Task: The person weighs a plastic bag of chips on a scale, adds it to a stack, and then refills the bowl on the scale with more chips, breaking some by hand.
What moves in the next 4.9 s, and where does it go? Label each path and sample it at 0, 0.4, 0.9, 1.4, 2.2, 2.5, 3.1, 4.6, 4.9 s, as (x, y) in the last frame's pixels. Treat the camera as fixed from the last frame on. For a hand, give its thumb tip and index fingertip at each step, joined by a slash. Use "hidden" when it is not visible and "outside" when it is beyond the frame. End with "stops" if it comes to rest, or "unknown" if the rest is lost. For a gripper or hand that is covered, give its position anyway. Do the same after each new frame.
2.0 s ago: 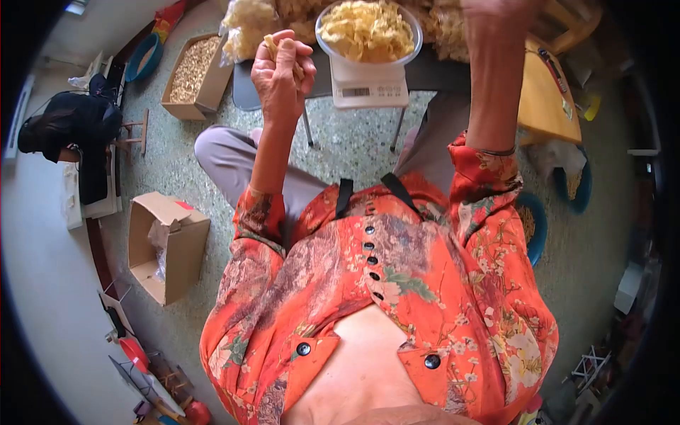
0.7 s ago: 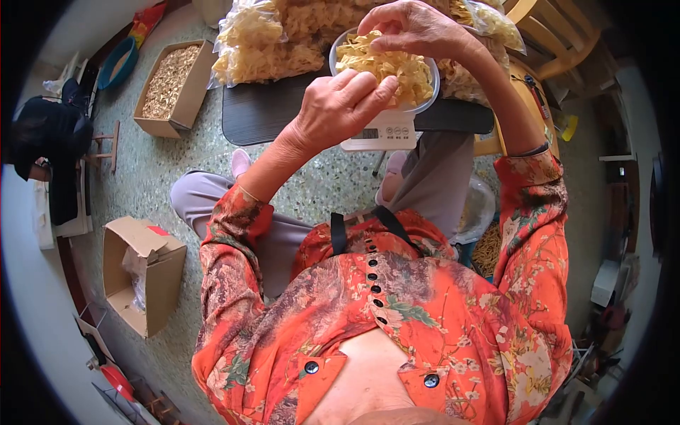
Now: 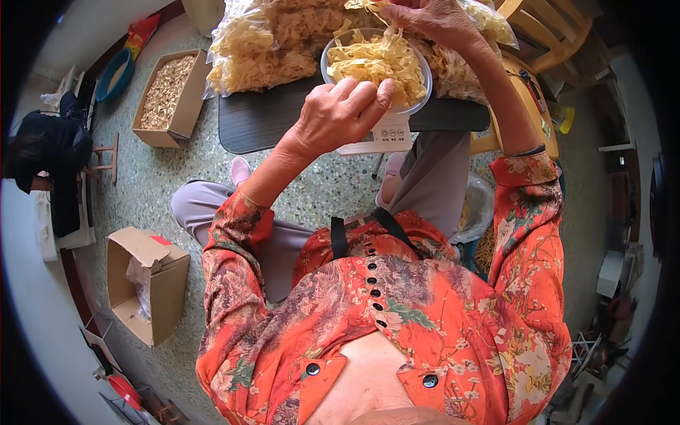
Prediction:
handful of yellow dried chips: hidden hidden (373, 109) (426, 164) (454, 195) hidden hidden hidden hidden
pale yellow chip strip: (364, 5) (392, 25) (391, 31) (437, 123) hidden hidden hidden hidden hidden
left hand: (380, 103)/(395, 79) (372, 103)/(389, 81) (387, 116)/(387, 118) (412, 129)/(438, 143) (462, 177)/(455, 182) (466, 192)/(460, 194) (385, 214)/(382, 213) (375, 93)/(315, 36) (378, 95)/(321, 38)
right hand: (379, 5)/(376, 6) outside outside (448, 149)/(451, 136) (466, 209)/(471, 198) (472, 183)/(475, 178) (389, 90)/(392, 71) (342, 66)/(345, 46) (351, 59)/(356, 44)

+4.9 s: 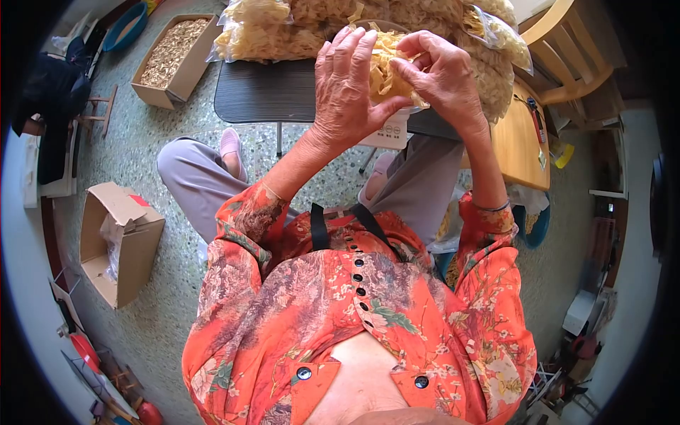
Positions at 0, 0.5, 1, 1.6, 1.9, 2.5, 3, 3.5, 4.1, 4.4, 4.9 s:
crinkled yellow chip piece: hidden hidden hidden hidden hidden hidden hidden (415, 36) (427, 25) (438, 18) hidden
left hand: (410, 104)/(374, 34) (410, 104)/(377, 34) (404, 97)/(377, 33) (409, 98)/(382, 32) (409, 99)/(382, 32) (412, 103)/(387, 33) (414, 92)/(388, 30) (413, 97)/(386, 34) (417, 103)/(386, 37) (410, 100)/(387, 44) (389, 79)/(383, 37)
right hand: (396, 63)/(404, 49) (417, 31)/(422, 23) (402, 59)/(404, 40) (402, 58)/(400, 50) (424, 36)/(423, 32) (419, 53)/(416, 45) (395, 79)/(394, 48) (419, 50)/(417, 36) (442, 28)/(440, 21) (452, 11)/(448, 4) (455, 28)/(453, 22)

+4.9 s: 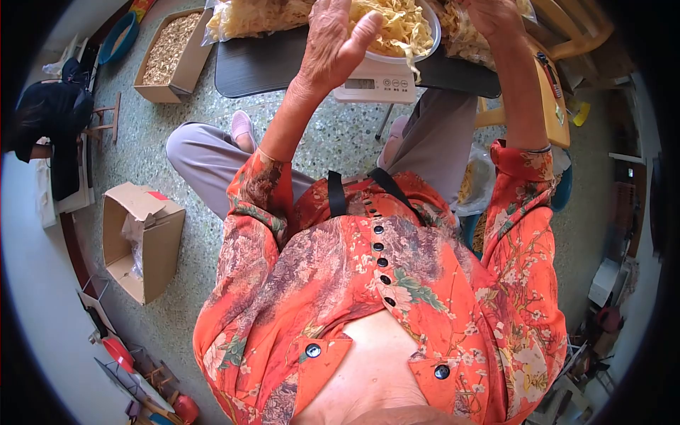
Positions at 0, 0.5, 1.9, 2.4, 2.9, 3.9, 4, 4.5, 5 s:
left hand: (376, 20)/outside outside outside (77, 138)/(163, 3) (57, 303)/(36, 186) (397, 185)/(373, 160) (395, 179)/(374, 166) (383, 161)/(371, 160) (369, 151)/(362, 155)
right hand: outside outside (480, 190)/(484, 189) (496, 164)/(487, 169) (388, 151)/(394, 164) (385, 152)/(388, 161) (386, 152)/(389, 161) (383, 154)/(386, 163) (378, 156)/(382, 166)

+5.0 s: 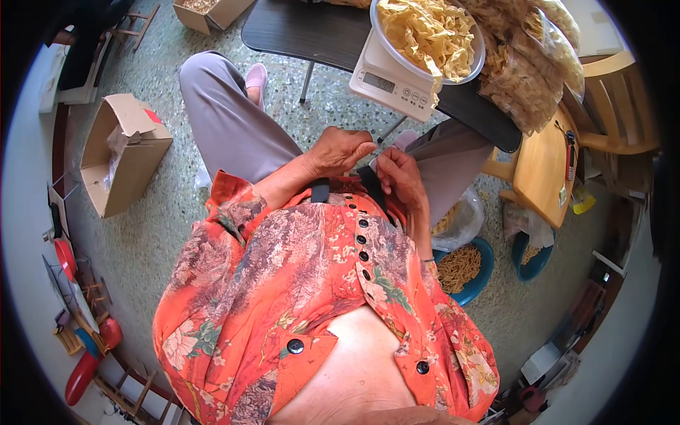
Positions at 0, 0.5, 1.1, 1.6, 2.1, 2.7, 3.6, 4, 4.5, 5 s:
left hand: (375, 148)/(365, 148) (375, 148)/(368, 147) (383, 146)/(373, 146) (382, 148)/(375, 149) (380, 149)/(372, 150) (399, 150)/(394, 137) (397, 160)/(387, 151) (395, 156)/(386, 147) (388, 87)/(380, 83) outside
right hand: (381, 156)/(380, 165) (425, 168)/(427, 176) (506, 103)/(506, 104) (501, 73)/(505, 74) (503, 56)/(508, 50) (485, 24)/(484, 18) (448, 13)/(452, 11) outside (493, 2)/(484, 5) outside

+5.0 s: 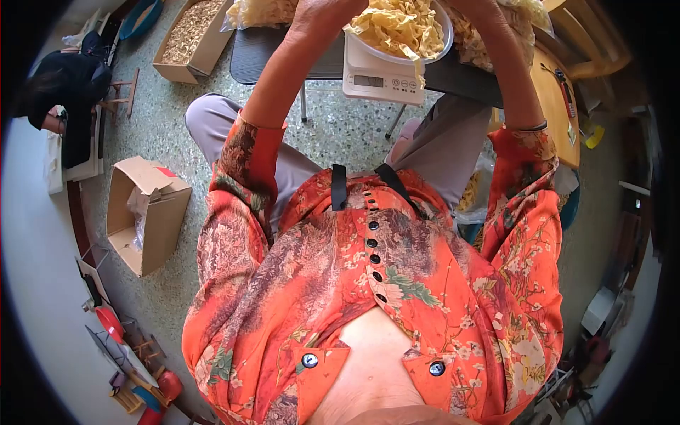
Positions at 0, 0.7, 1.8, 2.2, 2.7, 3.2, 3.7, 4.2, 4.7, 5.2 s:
small bunch of thin yellow chip strips: outside (261, 11) (292, 88) (301, 92) (304, 90) (305, 82) (304, 55) (318, 44) (272, 39) (275, 73)
left hand: outside outside (292, 44)/(303, 40) (305, 50)/(314, 48) (305, 51)/(314, 49) (308, 42)/(315, 41) outside outside (220, 16)/(250, 23) (242, 45)/(262, 65)

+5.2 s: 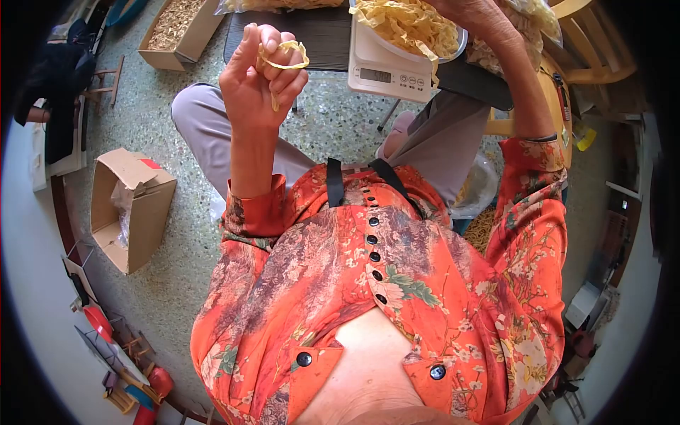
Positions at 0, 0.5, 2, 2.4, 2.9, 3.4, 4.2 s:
small bunch of thin yellow chip strips: (280, 62) (275, 63) (268, 60) (298, 45) (336, 41) (309, 13) (215, 118)
left hand: (243, 29)/(266, 52) (235, 30)/(259, 53) (248, 22)/(265, 46) outside/(297, 14) outside outside (193, 115)/(219, 110)
right hand: outside outside outside outside outside outside (434, 2)/outside

